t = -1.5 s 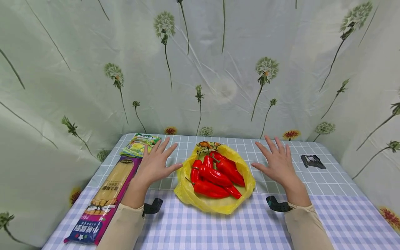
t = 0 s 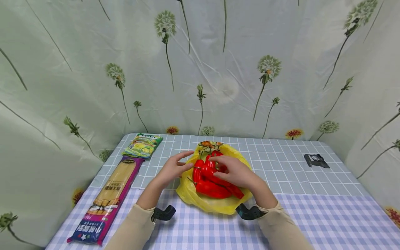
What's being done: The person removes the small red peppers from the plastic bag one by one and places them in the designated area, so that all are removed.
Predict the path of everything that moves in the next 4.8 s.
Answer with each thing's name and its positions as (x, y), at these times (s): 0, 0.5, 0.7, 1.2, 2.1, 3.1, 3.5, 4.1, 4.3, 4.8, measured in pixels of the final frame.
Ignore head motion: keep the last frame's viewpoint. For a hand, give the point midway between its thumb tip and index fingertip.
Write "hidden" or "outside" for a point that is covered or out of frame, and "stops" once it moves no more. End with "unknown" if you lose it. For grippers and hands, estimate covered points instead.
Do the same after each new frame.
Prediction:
small red pepper: (216, 176) (215, 177) (215, 177) (218, 175) (231, 148) (256, 148) (260, 152) (260, 156) stops
right hand: (209, 169) (207, 178) (208, 179) (209, 175) (226, 154) (253, 147) (257, 150) (258, 154) stops

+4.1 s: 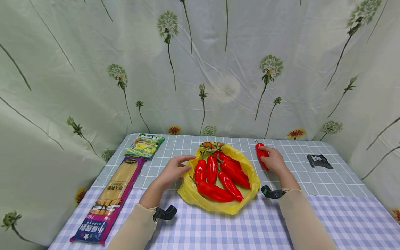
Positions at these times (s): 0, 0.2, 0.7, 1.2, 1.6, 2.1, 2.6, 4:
right hand: (260, 154) (259, 155) (258, 155) (253, 146) (246, 144) (231, 149) (213, 171) (206, 190)

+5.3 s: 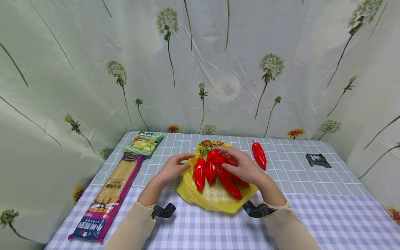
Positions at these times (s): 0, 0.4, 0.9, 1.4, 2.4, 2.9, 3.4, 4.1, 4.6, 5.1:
small red pepper: (224, 165) (232, 152) (247, 146) (262, 142) (273, 154) (272, 155) (274, 154) stops
right hand: (216, 159) (228, 149) (244, 145) (260, 142) (271, 154) (270, 154) (272, 148) (248, 141) (231, 154) (226, 162)

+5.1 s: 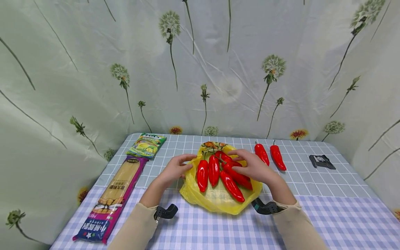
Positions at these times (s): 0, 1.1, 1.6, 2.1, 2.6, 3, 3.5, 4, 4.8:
small red pepper: (238, 175) (237, 175) (236, 173) (234, 169) (233, 165) (233, 160) (238, 153) (251, 145) (269, 141)
right hand: (229, 163) (226, 172) (226, 171) (225, 167) (225, 161) (227, 154) (233, 153) (248, 143) (267, 138)

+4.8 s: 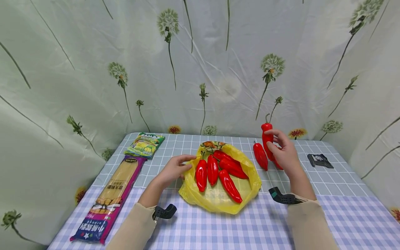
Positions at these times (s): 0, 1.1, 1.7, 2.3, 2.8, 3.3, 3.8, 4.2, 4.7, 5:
small red pepper: (268, 140) (283, 148) (286, 154) stops
right hand: (266, 137) (281, 147) (286, 153) (286, 154) (281, 145) (270, 137) (253, 142) (239, 153) (228, 168) (225, 174)

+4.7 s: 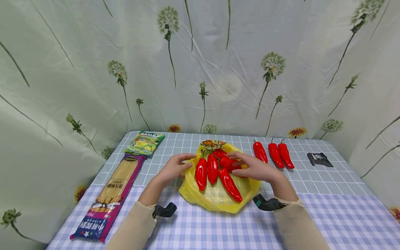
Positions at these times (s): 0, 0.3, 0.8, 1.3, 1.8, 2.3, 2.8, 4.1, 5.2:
small red pepper: (230, 185) (230, 185) (229, 186) (228, 187) (228, 182) (230, 175) (236, 164) (266, 145) (291, 147)
right hand: (228, 167) (225, 173) (222, 180) (220, 182) (219, 175) (221, 167) (230, 157) (265, 141) (293, 144)

